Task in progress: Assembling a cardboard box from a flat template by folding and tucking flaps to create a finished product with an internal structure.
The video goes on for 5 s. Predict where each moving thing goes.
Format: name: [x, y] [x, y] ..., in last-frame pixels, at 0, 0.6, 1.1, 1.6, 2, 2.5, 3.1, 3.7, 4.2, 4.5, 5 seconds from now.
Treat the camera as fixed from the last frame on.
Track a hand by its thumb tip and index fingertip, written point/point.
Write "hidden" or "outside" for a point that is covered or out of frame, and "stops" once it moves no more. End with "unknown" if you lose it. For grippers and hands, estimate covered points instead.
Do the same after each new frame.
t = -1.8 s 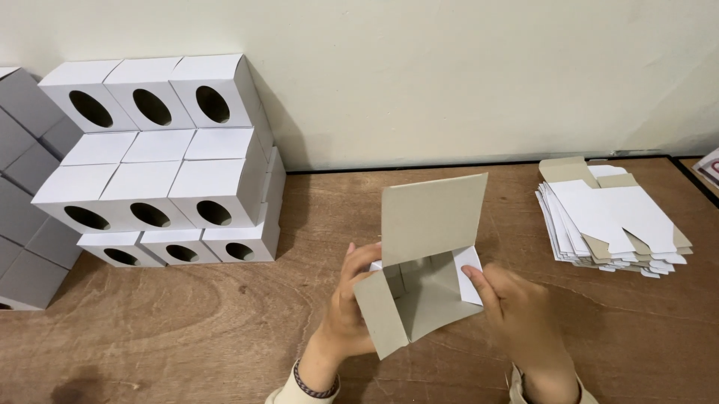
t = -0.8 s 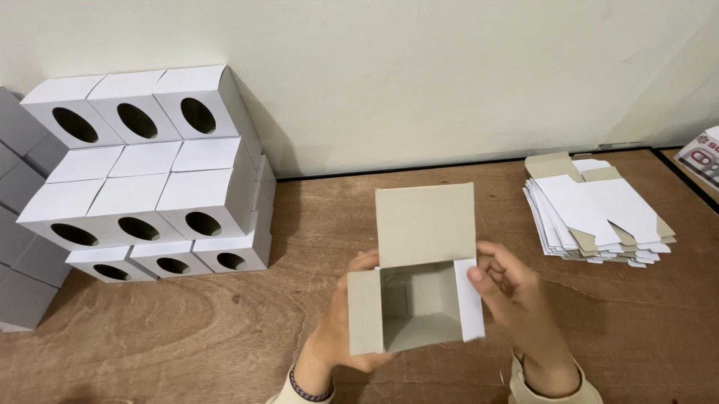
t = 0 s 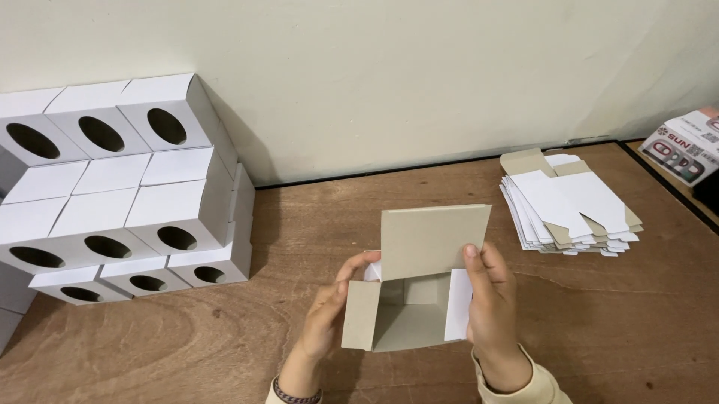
white cardboard box with oval window: [413, 294] [407, 283] [392, 280] [408, 274] [420, 271] [408, 273] [399, 289] [408, 273] [395, 341] [393, 354] [373, 343]
left hand: [341, 281]/[378, 271] [374, 289]/[371, 256] [356, 277]/[355, 294] [381, 279]/[363, 305] [379, 286]/[372, 304] [393, 291]/[355, 294] [380, 315]/[366, 251] [375, 345]/[358, 267] [359, 302]/[356, 276] [350, 305]/[360, 300] [373, 314]/[373, 313]
right hand: [470, 247]/[475, 280] [449, 249]/[453, 276] [419, 271]/[404, 268] [449, 250]/[446, 273] [463, 243]/[458, 268] [451, 250]/[440, 264] [423, 262]/[419, 244] [451, 259]/[467, 224] [416, 287]/[412, 254] [419, 289]/[411, 295] [401, 313]/[392, 303]

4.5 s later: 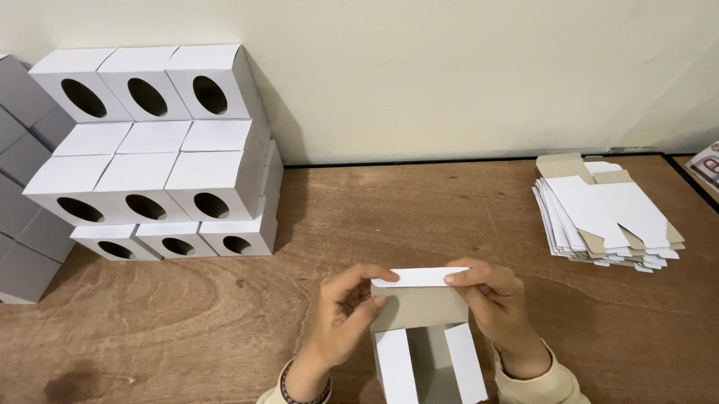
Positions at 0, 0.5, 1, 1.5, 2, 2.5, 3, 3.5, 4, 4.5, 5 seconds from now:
white cardboard box with oval window: [425, 342] [404, 329] [407, 334] [432, 250] [448, 282] [429, 306] [426, 318] [427, 319] [422, 310] [409, 260] [430, 270]
left hand: [385, 289]/[396, 285] [409, 300]/[409, 299] [389, 279]/[392, 264] [427, 347]/[365, 246] [403, 346]/[387, 273] [407, 360]/[409, 293] [396, 374]/[412, 301] [401, 368]/[412, 301] [401, 367]/[406, 292] [430, 327]/[396, 260] [391, 288]/[388, 268]
right hand: [454, 281]/[447, 286] [433, 303]/[425, 292] [454, 279]/[441, 274] [529, 235]/[506, 227] [596, 314]/[545, 255] [442, 362]/[445, 304] [438, 391]/[430, 317] [425, 394]/[411, 311] [436, 381]/[414, 295] [425, 333]/[425, 275] [453, 304]/[447, 287]

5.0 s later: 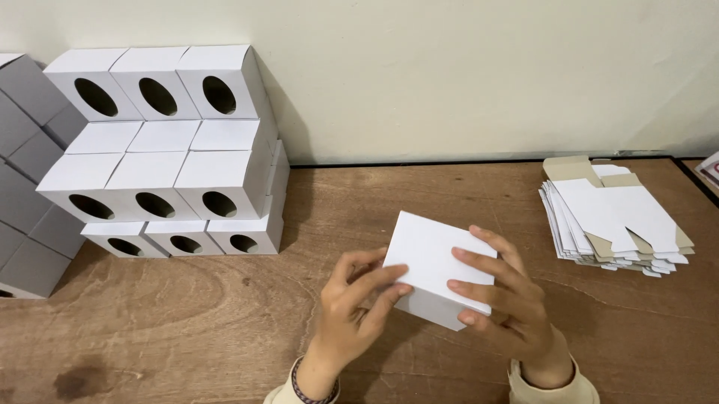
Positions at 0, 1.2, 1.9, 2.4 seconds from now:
white cardboard box with oval window: [438, 269] [285, 312] [324, 341] [301, 350]
left hand: [399, 286]/[397, 266] [254, 358]/[237, 318] [301, 370]/[300, 346] [294, 387]/[290, 370]
right hand: [462, 303]/[456, 286] [340, 328]/[331, 301] [353, 354]/[349, 342] [326, 372]/[321, 363]

